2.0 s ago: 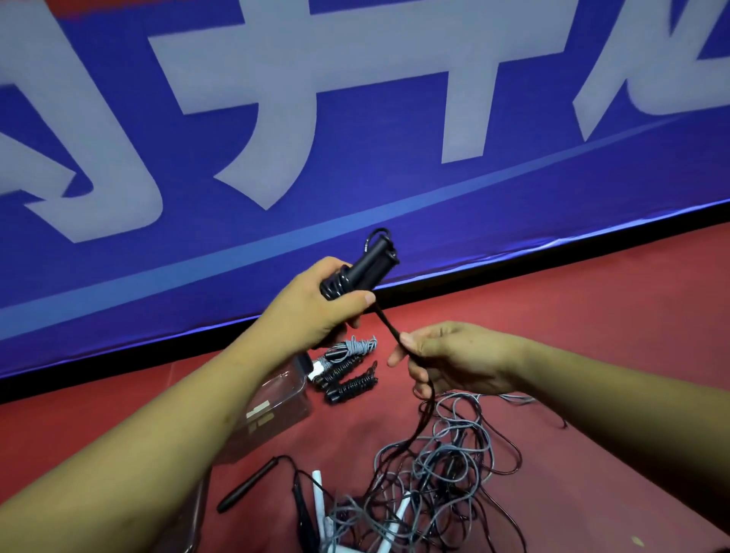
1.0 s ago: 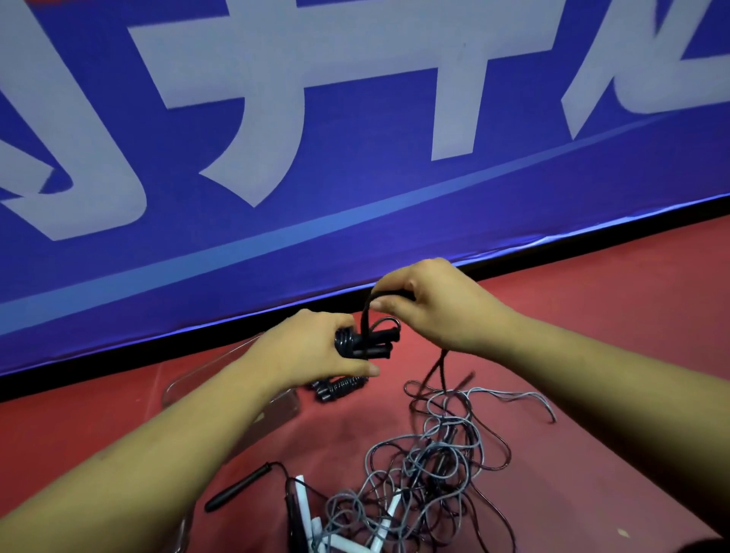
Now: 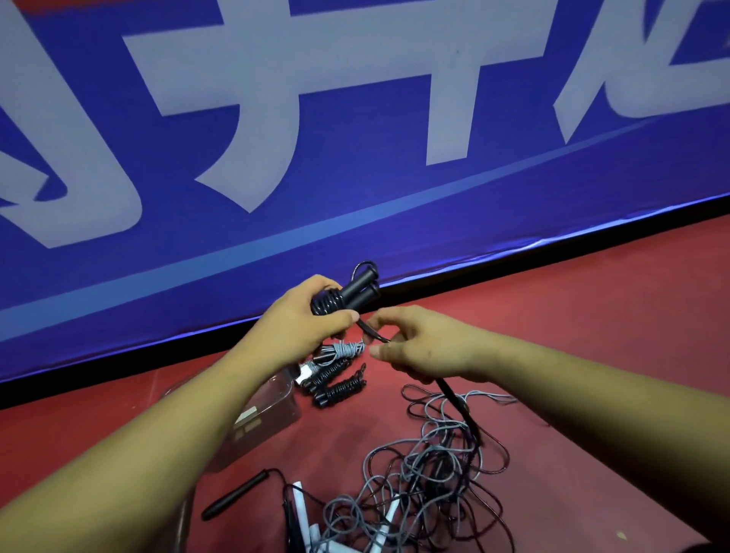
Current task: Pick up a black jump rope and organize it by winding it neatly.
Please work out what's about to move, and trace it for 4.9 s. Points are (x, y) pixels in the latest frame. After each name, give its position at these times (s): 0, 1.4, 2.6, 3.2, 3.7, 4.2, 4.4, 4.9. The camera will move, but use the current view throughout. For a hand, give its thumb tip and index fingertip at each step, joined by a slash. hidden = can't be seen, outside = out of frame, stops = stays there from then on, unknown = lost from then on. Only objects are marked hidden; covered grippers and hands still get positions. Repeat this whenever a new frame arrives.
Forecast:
black jump rope: (338, 300) (350, 303) (370, 338) (347, 322) (354, 355) (372, 358) (368, 327) (337, 312)
left hand: (360, 311)/(348, 297) (377, 317)/(377, 293) (398, 355)/(392, 329) (367, 334)/(351, 314) (376, 380)/(373, 354) (400, 384)/(384, 364) (403, 343)/(384, 313) (362, 329)/(349, 305)
right hand: (367, 346)/(369, 345) (381, 334)/(376, 358) (396, 340)/(400, 344) (373, 358)/(387, 370) (363, 346)/(370, 341) (393, 347)/(394, 349) (390, 335)/(393, 354) (372, 358)/(374, 363)

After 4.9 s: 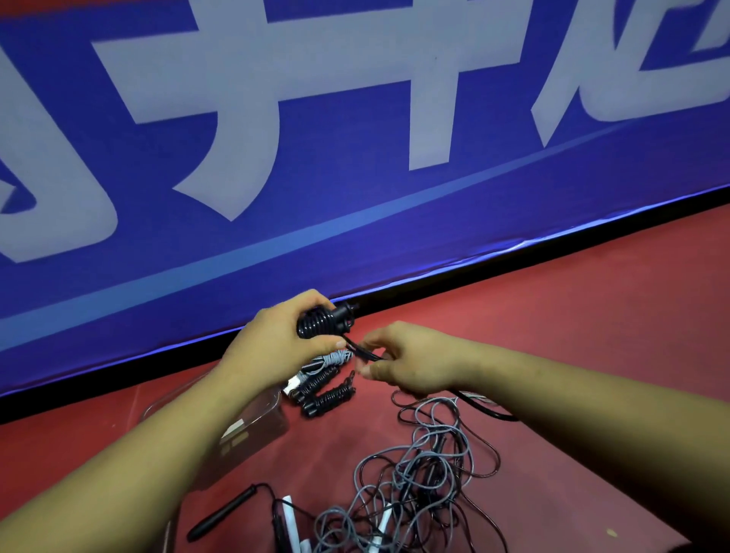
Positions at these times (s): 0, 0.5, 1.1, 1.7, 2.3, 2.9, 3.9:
black jump rope: (321, 322) (354, 379) (327, 338) (327, 322) (357, 397) (363, 387) (354, 344)
left hand: (347, 338)/(333, 314) (383, 412)/(367, 373) (364, 311)/(361, 321) (356, 343)/(346, 313) (356, 425)/(361, 410) (374, 414)/(372, 373) (375, 303)/(377, 295)
right hand: (358, 368)/(360, 372) (356, 368)/(375, 341) (377, 322)/(383, 341) (371, 336)/(383, 351) (370, 396)/(362, 374) (373, 360)/(406, 372) (389, 308)/(390, 314)

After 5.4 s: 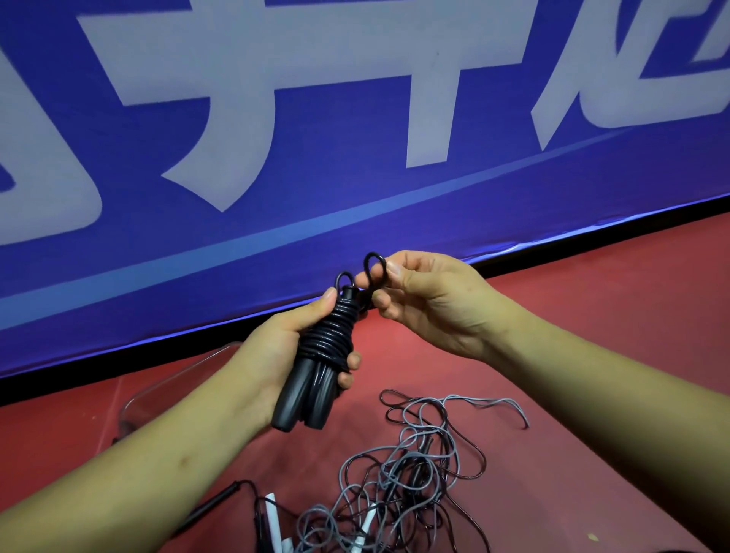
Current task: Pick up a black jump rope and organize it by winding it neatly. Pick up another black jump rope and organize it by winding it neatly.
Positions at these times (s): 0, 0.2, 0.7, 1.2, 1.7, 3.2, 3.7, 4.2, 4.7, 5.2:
black jump rope: (325, 345) (322, 345) (329, 347) (335, 352) (325, 352) (315, 408) (327, 425) stops
black jump rope with long handles: (240, 512) (240, 512) (240, 512) (240, 512) (240, 512) (240, 512) (240, 512) (278, 489) (309, 378) (289, 329)
tangled gray jump ropes with white handles: (388, 488) (388, 488) (388, 488) (388, 488) (388, 488) (388, 488) (388, 488) (334, 509) (379, 491) (379, 491)
left hand: (342, 287)/(369, 305) (340, 287)/(357, 302) (362, 307)/(362, 288) (362, 302)/(363, 296) (360, 362)/(348, 335) (299, 433)/(292, 416) (300, 514)/(302, 496) (315, 450)/(315, 460) (310, 338)/(310, 352) (290, 396)/(281, 399)
right hand: (380, 269)/(380, 275) (373, 275)/(367, 276) (371, 286)/(355, 277) (363, 282)/(373, 292) (351, 328)/(358, 343) (346, 403)/(344, 402) (328, 515)/(326, 483) (341, 469)/(343, 476) (312, 399)/(313, 407) (343, 182)/(331, 201)

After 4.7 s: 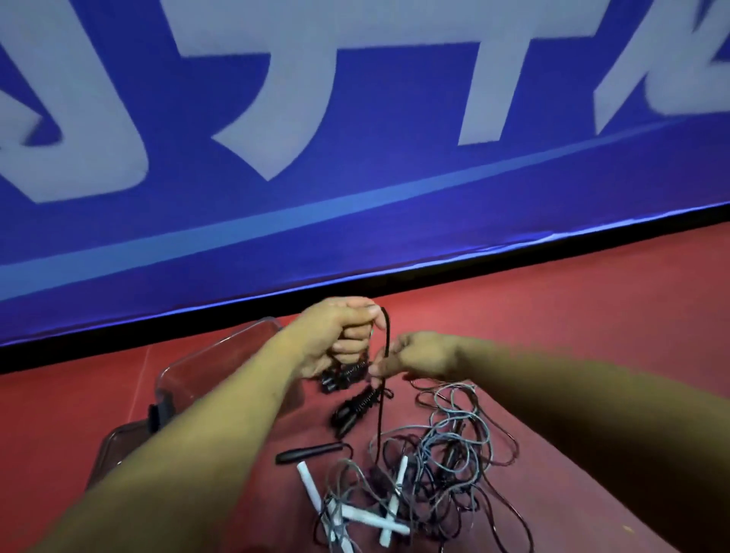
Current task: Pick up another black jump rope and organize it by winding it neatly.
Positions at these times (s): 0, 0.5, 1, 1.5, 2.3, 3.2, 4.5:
black jump rope with long handles: (376, 353) (381, 298) (380, 374) (396, 355) (423, 379) (317, 292) (407, 372)
left hand: (376, 312)/(379, 326) (361, 370)/(355, 372) (418, 380)/(421, 347) (416, 280)/(419, 298) (472, 362)/(479, 365) (329, 226)/(332, 220) (466, 347)/(465, 336)
right hand: (371, 375)/(372, 384) (454, 139)/(445, 159) (485, 181)/(471, 194) (429, 289)/(413, 325) (464, 228)/(459, 245) (405, 369)/(412, 375) (452, 225)/(448, 226)

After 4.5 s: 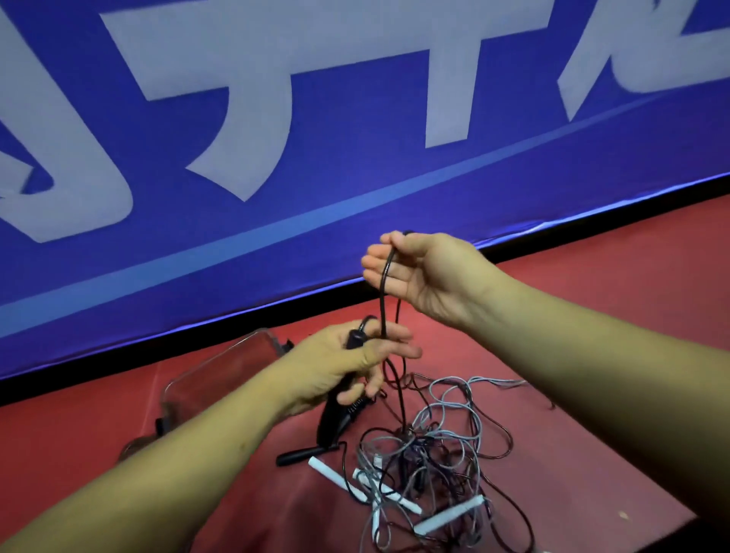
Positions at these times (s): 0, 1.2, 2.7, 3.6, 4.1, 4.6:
black jump rope with long handles: (346, 376) (329, 344) (336, 368) (337, 377) (313, 339) (360, 400)
left hand: (401, 350)/(408, 339) (357, 275)/(380, 282) (390, 352)/(391, 352) (390, 361)/(396, 360) (337, 257)/(355, 273) (413, 374)/(414, 366)
right hand: (387, 237)/(379, 239) (387, 272)/(369, 290) (418, 214)/(397, 239) (413, 238)/(402, 243) (363, 330)/(356, 343) (437, 251)/(423, 252)

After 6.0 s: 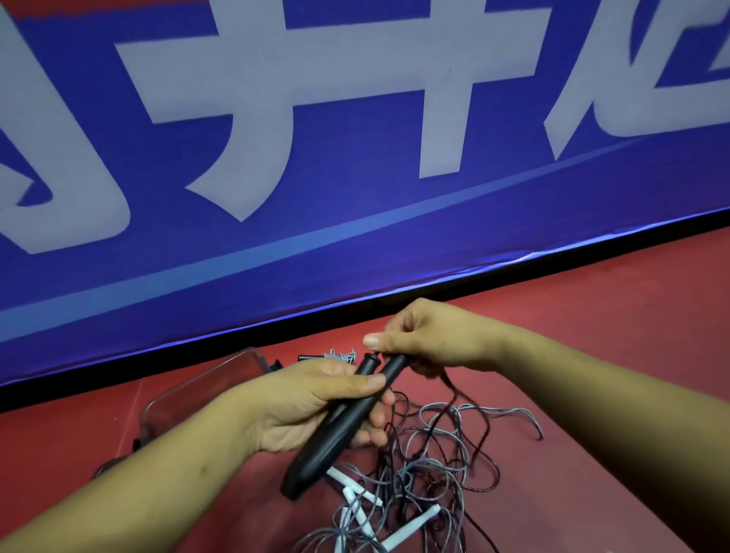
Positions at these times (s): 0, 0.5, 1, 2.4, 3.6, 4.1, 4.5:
black jump rope with long handles: (346, 420) (347, 393) (353, 353) (271, 286) (372, 359) (252, 260) (249, 331)
right hand: (360, 337)/(401, 361) (365, 327)/(365, 343) (377, 294)/(372, 311) (314, 368)/(319, 374) (389, 309)/(390, 318) (349, 355)/(356, 380) (288, 412)/(293, 423)

